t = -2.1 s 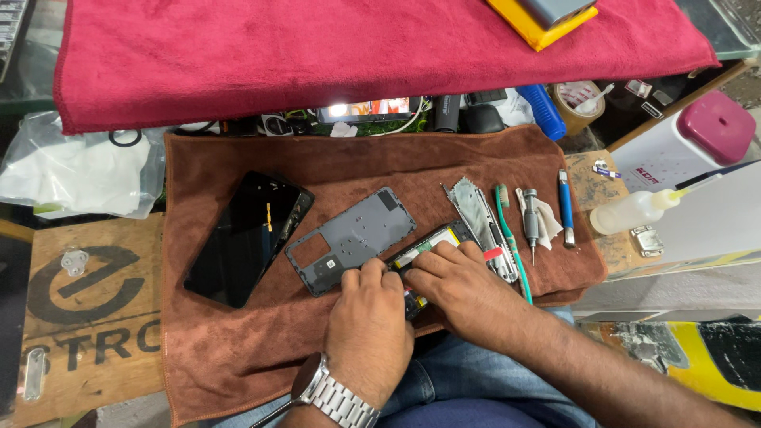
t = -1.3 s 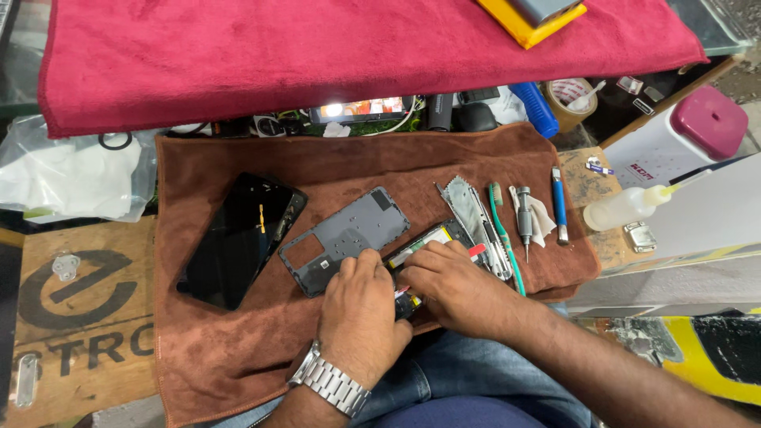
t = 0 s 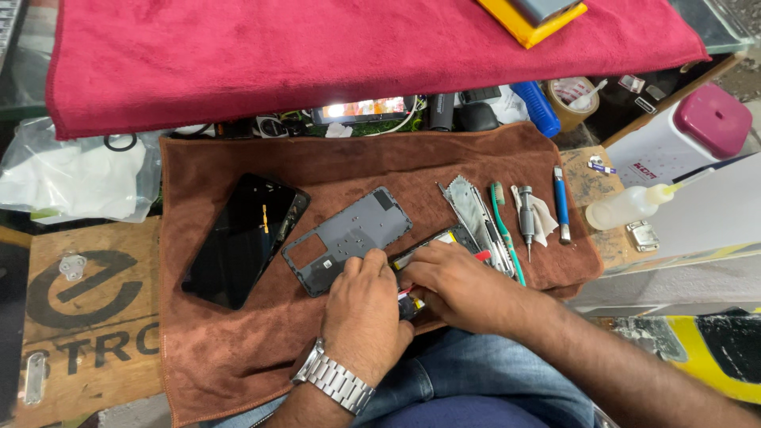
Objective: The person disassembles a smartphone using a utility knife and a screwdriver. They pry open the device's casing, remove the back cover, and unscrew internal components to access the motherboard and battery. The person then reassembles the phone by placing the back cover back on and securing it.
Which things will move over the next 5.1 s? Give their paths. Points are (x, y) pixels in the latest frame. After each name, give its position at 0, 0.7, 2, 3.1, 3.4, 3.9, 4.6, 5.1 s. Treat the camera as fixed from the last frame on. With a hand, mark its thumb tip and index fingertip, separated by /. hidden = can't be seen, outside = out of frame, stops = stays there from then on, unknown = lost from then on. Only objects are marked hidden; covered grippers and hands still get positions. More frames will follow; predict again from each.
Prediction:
opened smartphone with exposed battery: (423, 253) (427, 257) (425, 274) (416, 278) (414, 280) stops
grey precision screwdriver: (526, 219) (526, 219) (529, 216) (533, 205) (453, 245) (413, 270) (405, 275) (404, 281)
pink plastic pry tool: (447, 271) (447, 273) (515, 236) stops
left hand: (402, 330)/(388, 281) (401, 330)/(387, 269) (368, 291)/(348, 294) (382, 324)/(352, 272) (394, 341)/(353, 275) (391, 339)/(356, 276) (395, 342)/(356, 279) (398, 344)/(359, 270)
right hand: (414, 299)/(403, 286) (430, 305)/(407, 287) (532, 219)/(539, 209) (549, 173)/(531, 182) (443, 263)/(473, 204) (410, 287)/(416, 239) (436, 314)/(411, 273) (436, 304)/(420, 277)

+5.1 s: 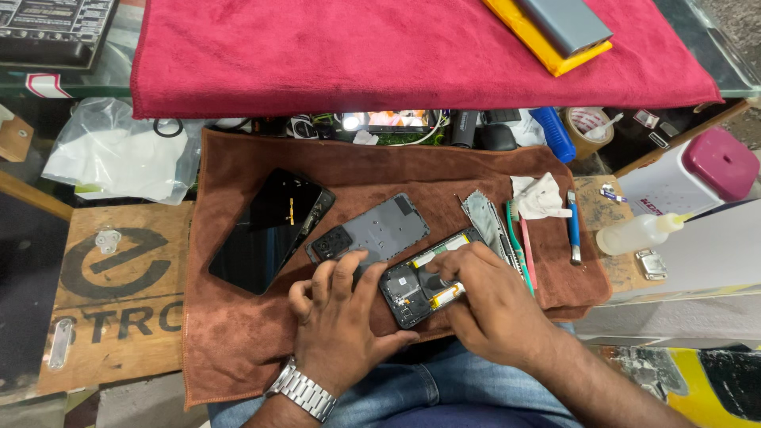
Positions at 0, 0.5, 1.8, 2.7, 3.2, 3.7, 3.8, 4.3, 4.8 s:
opened smartphone with exposed battery: (432, 278) (433, 273) (448, 270) (446, 271) (448, 271) (461, 269) (465, 270) (464, 268) (459, 266)
grey precision screwdriver: (433, 276) (436, 285) hidden (461, 299) (475, 296) (498, 293) stops
left hand: (415, 340)/(384, 267) (406, 306)/(400, 292) (427, 311)/(420, 260) (439, 326)/(435, 273) (437, 315)/(432, 306) (453, 297)/(444, 300) (456, 301)/(447, 302) (449, 315)/(448, 306) (445, 314)/(447, 308)
right hand: (458, 302)/(447, 274) (455, 314)/(448, 281) (465, 333)/(446, 302) (481, 330)/(462, 292) (488, 317)/(487, 290) (511, 308)/(516, 285) (518, 309)/(522, 284) stops

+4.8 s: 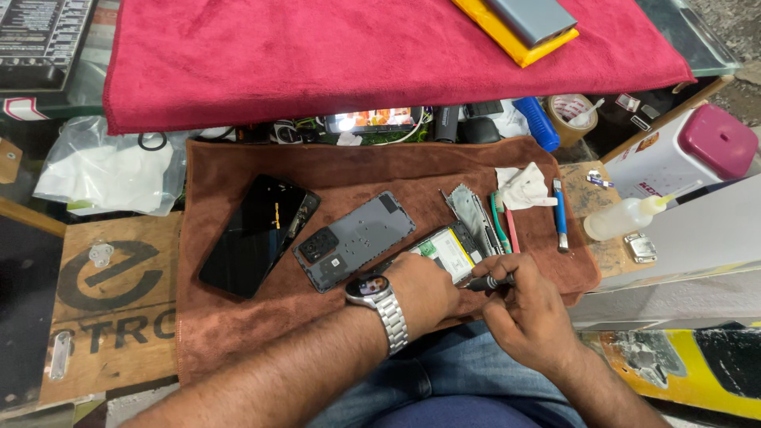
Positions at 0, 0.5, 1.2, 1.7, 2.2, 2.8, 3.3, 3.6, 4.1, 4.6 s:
opened smartphone with exposed battery: (440, 262) (421, 268) (421, 268) (416, 268) (420, 268) (421, 264) (420, 265) (420, 265) (421, 262) (426, 259)
grey precision screwdriver: (482, 283) (475, 285) (424, 307) hidden hidden hidden hidden hidden (414, 302) (449, 287)
left hand: (429, 310)/(432, 304) (405, 282)/(395, 275) (338, 246)/(335, 233) (389, 317)/(391, 262) (416, 334)/(397, 254) (410, 329)/(397, 244) (407, 332)/(395, 245) (403, 332)/(397, 247) (405, 323)/(400, 313) (409, 310)/(403, 309)
right hand: (497, 295)/(498, 275) (484, 298)/(492, 277) (430, 323)/(436, 304) (405, 328)/(412, 310) (406, 325)/(408, 307) (437, 335)/(418, 308) (433, 334)/(412, 304) (416, 332)/(418, 295) (439, 329)/(418, 295) (468, 314)/(460, 287)

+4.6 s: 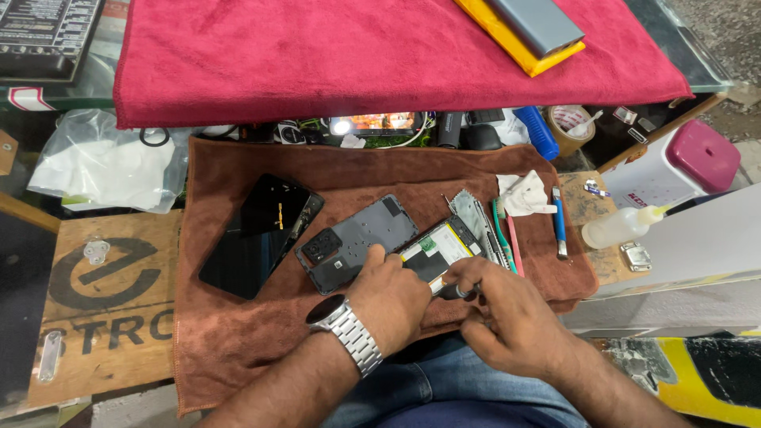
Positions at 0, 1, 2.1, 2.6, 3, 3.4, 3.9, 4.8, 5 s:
grey precision screwdriver: (455, 291) (460, 292) hidden (411, 303) hidden hidden hidden hidden hidden
left hand: (412, 314)/(405, 313) (399, 286)/(392, 281) (381, 294)/(388, 274) (393, 326)/(403, 275) (390, 323)/(400, 284) (399, 330)/(393, 302) (390, 323)/(395, 293) (396, 329)/(396, 293) (405, 334)/(393, 301)
right hand: (474, 318)/(467, 291) (472, 313)/(470, 286) (422, 330)/(407, 313) (423, 322)/(412, 301) (431, 327)/(409, 306) (420, 329)/(415, 320) (422, 327)/(414, 307) (414, 338)/(402, 306) (410, 342)/(403, 313)

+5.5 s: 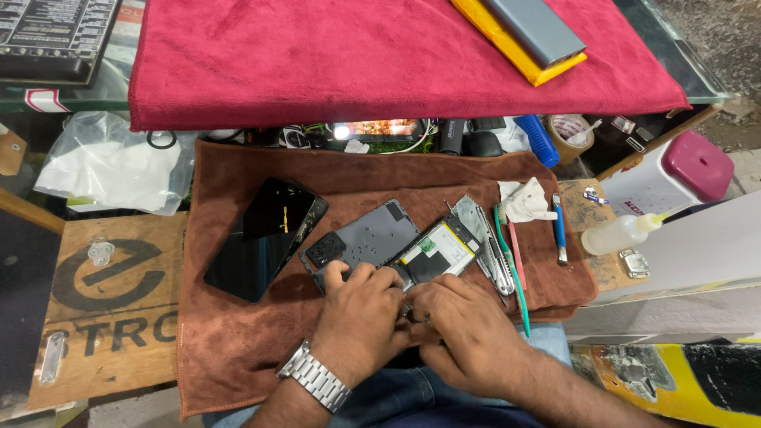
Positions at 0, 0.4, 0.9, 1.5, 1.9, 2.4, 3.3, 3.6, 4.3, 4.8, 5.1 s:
grey precision screwdriver: hidden (439, 298) (439, 287) (416, 296) (417, 293) (419, 293) (424, 293) (439, 285) (459, 289) (450, 290) (440, 294)
left hand: (406, 329)/(396, 314) (410, 322)/(400, 311) (348, 255)/(342, 243) (362, 259)/(361, 239) (362, 261)/(365, 241) (375, 277)/(376, 262) (394, 315)/(399, 290) (404, 309)/(397, 307) (413, 313)/(399, 299) (387, 276)/(378, 275) (365, 252)/(368, 244)
right hand: (431, 341)/(418, 316) (467, 318)/(455, 297) (436, 300)/(449, 287) (413, 306)/(427, 294) (424, 307)/(417, 284) (422, 313)/(417, 290) (460, 315)/(441, 292) (469, 310)/(454, 284) (484, 308)/(472, 284) (473, 309)/(462, 284) (447, 308)/(454, 293)

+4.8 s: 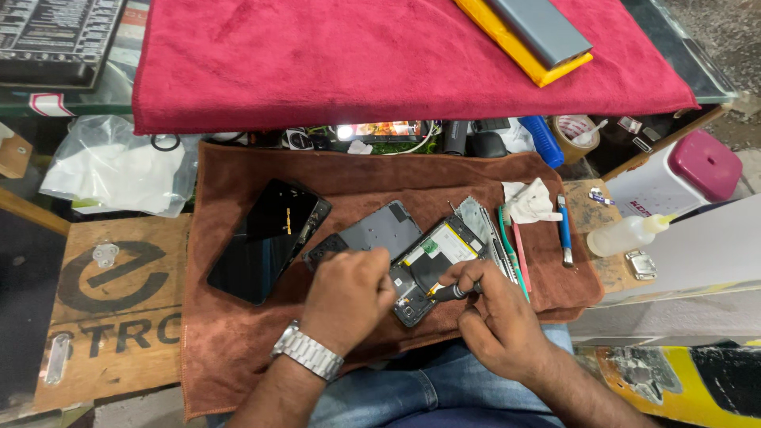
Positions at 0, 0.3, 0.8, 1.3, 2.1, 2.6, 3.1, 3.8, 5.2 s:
opened smartphone with exposed battery: (430, 270) (430, 270) (430, 270) (430, 270) (427, 263) (427, 263) (428, 265) (435, 265) (411, 226)
grey precision screwdriver: (452, 292) (441, 297) (417, 301) hidden hidden hidden (480, 267) (540, 251) (517, 239)
left hand: (388, 278)/(379, 277) (367, 254)/(369, 246) (359, 250)/(363, 242) (365, 253)/(363, 246) (381, 297)/(393, 281) (409, 320)/(384, 307) (398, 311)/(385, 304) (382, 276)/(375, 277) (409, 244)/(405, 226)
right hand: (475, 312)/(464, 287) (449, 311)/(455, 296) (422, 313)/(428, 301) (407, 315)/(408, 303) (427, 336)/(404, 305) (420, 332)/(406, 311) (490, 278)/(501, 261) (543, 261)/(550, 258) (517, 259)/(526, 242)

